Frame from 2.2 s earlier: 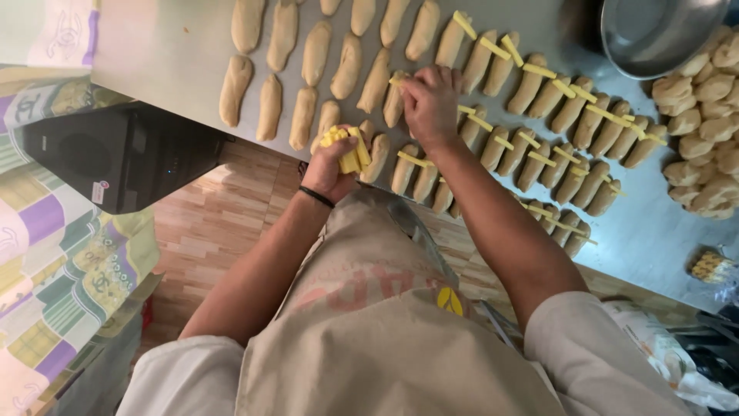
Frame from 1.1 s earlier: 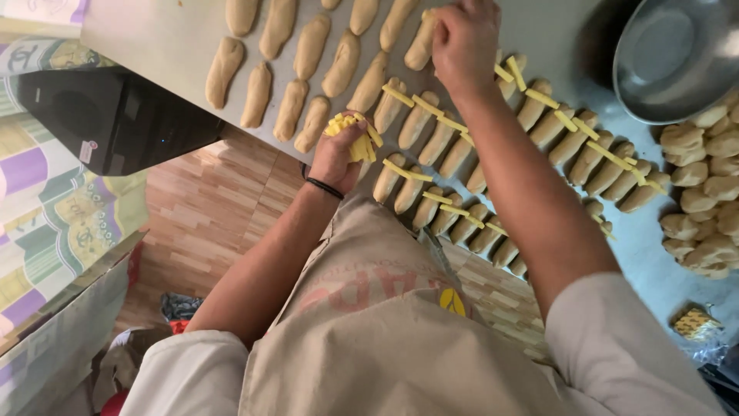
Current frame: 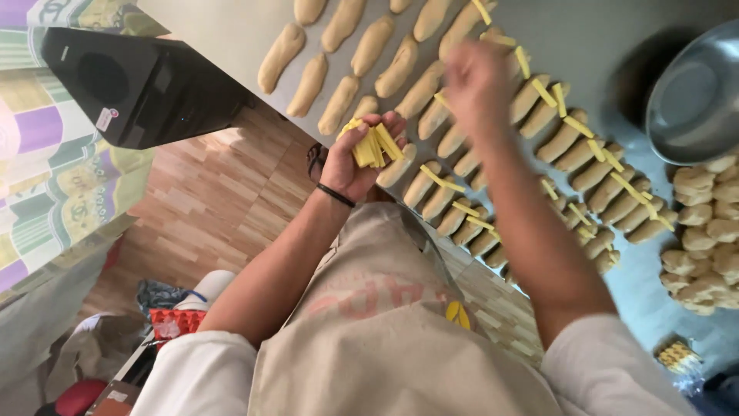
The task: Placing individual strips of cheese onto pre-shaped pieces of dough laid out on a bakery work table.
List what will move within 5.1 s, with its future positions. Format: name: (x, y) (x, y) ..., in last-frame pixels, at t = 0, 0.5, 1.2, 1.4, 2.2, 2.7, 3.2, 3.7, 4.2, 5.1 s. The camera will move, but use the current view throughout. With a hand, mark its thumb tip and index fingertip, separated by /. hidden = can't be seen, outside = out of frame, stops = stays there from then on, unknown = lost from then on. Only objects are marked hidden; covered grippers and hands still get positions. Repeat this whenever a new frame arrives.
bunch of yellow cheese strips: (371, 142) (378, 150) (343, 159) (337, 154) (340, 169) (335, 170) (331, 169) (326, 159) (319, 153) (360, 129)
yellow cheese strip: hidden (399, 141) (415, 78) (424, 88) stops
yellow cheese strip: hidden hidden hidden hidden (396, 159) (418, 159) stops
yellow cheese strip: hidden hidden hidden hidden hidden (348, 170) (391, 130) (405, 144) stops
yellow cheese strip: hidden hidden hidden hidden hidden hidden hidden (353, 153) (366, 100) (477, 8)
left hand: (367, 127)/(377, 121) (400, 149)/(396, 134) (354, 149)/(357, 142) (342, 145)/(347, 140) (343, 152)/(354, 149) (343, 155)/(353, 154) (342, 162)/(348, 157) (340, 151)/(341, 143) (332, 137)/(335, 134) (374, 119)/(371, 112)
right hand: (460, 66)/(454, 66) (401, 150)/(401, 150) (430, 87)/(423, 93) (413, 110)/(416, 94) (399, 167)/(399, 164) (349, 182)/(353, 173) (397, 141)/(395, 137) (355, 158)/(354, 153) (363, 110)/(363, 107) (390, 113)/(393, 110)

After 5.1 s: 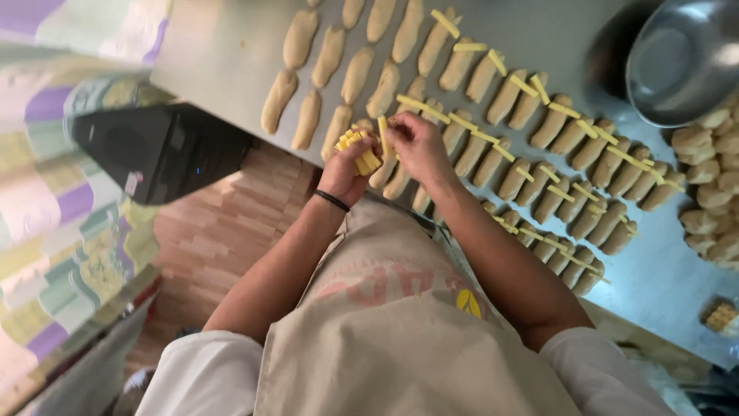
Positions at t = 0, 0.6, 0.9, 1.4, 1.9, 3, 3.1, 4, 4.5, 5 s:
bunch of yellow cheese strips: (359, 150) (329, 92) (333, 83) (338, 122) (347, 71) (307, 49) (305, 47) (310, 105) (310, 113) (299, 134)
yellow cheese strip: hidden (366, 105) (376, 85) (381, 80) (391, 75) stops
left hand: (370, 139)/(366, 133) (352, 88)/(349, 78) (352, 80)/(348, 70) (359, 110)/(351, 100) (353, 55)/(361, 55) (318, 41)/(318, 31) (315, 42)/(314, 32) (327, 99)/(324, 90) (319, 97)/(323, 96) (313, 122)/(309, 116)
right hand: (383, 131)/(385, 128) (356, 86)/(358, 82) (368, 80)/(369, 73) (383, 91)/(382, 77) (422, 15)/(419, 22) outside outside (356, 64)/(360, 53) (342, 104)/(342, 98) (319, 126)/(316, 114)

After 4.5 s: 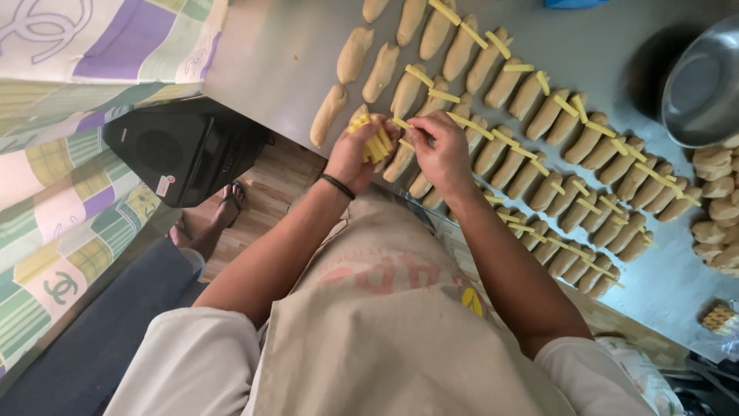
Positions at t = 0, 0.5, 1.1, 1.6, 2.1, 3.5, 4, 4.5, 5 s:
bunch of yellow cheese strips: (371, 135) (355, 153) (328, 161) (338, 148) (337, 126) (331, 87) (324, 92) (335, 101) (350, 108)
yellow cheese strip: hidden hidden (355, 119) (372, 122) (389, 126) stops
yellow cheese strip: hidden hidden hidden (346, 123) (379, 63) (390, 40) (397, 41) (385, 48) (385, 51)
left hand: (382, 121)/(384, 119) (370, 142)/(365, 135) (340, 148)/(340, 134) (350, 127)/(351, 125) (342, 109)/(345, 105) (341, 79)/(337, 70) (332, 82)/(328, 74) (346, 92)/(341, 84) (370, 101)/(364, 94)
right hand: (406, 130)/(406, 123) (381, 149)/(380, 138) (359, 122)/(358, 115) (346, 146)/(355, 128) (385, 75)/(385, 77) outside (400, 55)/(401, 47) (386, 66)/(382, 54) (370, 103)/(368, 96)

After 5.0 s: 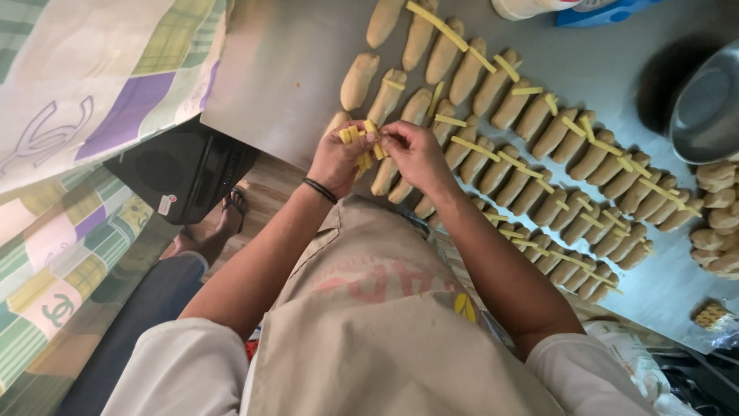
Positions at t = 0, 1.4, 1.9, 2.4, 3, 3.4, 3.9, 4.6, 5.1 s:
bunch of yellow cheese strips: (359, 142) (342, 123) (343, 116) (321, 114) (316, 133) (327, 135) (302, 154) (311, 167) (326, 184)
yellow cheese strip: hidden hidden (364, 90) outside stops
yellow cheese strip: hidden hidden hidden hidden (366, 86) (363, 101) (361, 58) stops
left hand: (379, 136)/(373, 127) (359, 119)/(354, 108) (359, 102)/(358, 94) (332, 109)/(327, 91) (326, 119)/(325, 106) (343, 123)/(341, 111) (312, 145)/(307, 142) (316, 156)/(314, 138) (327, 163)/(327, 159)
right hand: (381, 140)/(377, 132) (395, 94)/(399, 84) (368, 95)/(367, 89) (386, 29)/(387, 13) (359, 88)/(356, 84) (354, 111)/(352, 106) (364, 71)/(361, 56) (338, 130)/(344, 123) (426, 212)/(427, 202)

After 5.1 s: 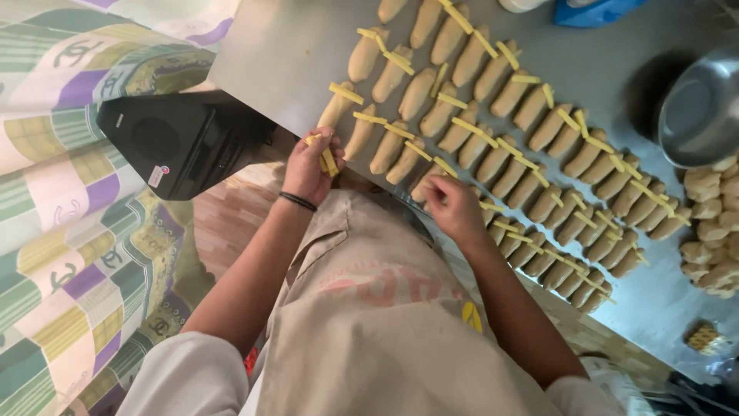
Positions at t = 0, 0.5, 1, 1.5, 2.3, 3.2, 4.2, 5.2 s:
bunch of yellow cheese strips: (324, 154) (345, 22) (351, 30) (358, 37) (367, 28) (361, 28) (362, 25) (346, 27)
left hand: (328, 132)/(328, 128) (348, 29)/(360, 32) (355, 40)/(362, 38) (355, 42)/(365, 47) (376, 33)/(376, 40) (365, 37)/(378, 33) (360, 28)/(367, 22) outside
right hand: (422, 188)/(424, 178) (525, 258)/(529, 249) (471, 280)/(467, 285) (455, 273)/(457, 276) (443, 71)/(442, 86) (444, 78)/(441, 86) (438, 96)/(444, 77) (420, 98)/(418, 85)

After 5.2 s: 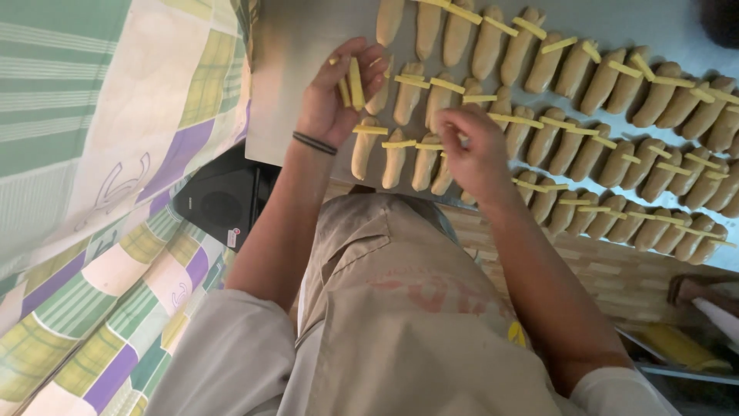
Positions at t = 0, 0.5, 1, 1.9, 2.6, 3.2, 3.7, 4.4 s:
bunch of yellow cheese strips: (350, 83) (366, 119) (370, 133) (336, 143) (352, 65) (414, 149) (489, 227) (656, 212)
left hand: (347, 57)/(363, 44) (370, 108)/(373, 77) (379, 123)/(378, 103) (343, 118)/(345, 115) (365, 57)/(366, 55) (423, 123)/(434, 118) (512, 210)/(515, 201) (679, 203)/(681, 202)
right hand: (442, 126)/(436, 116) (387, 123)/(382, 114) (379, 138)/(383, 131) (423, 99)/(417, 90) (500, 209)/(498, 200) (497, 287)/(499, 281) (512, 337)/(503, 333) (559, 324)/(560, 317)

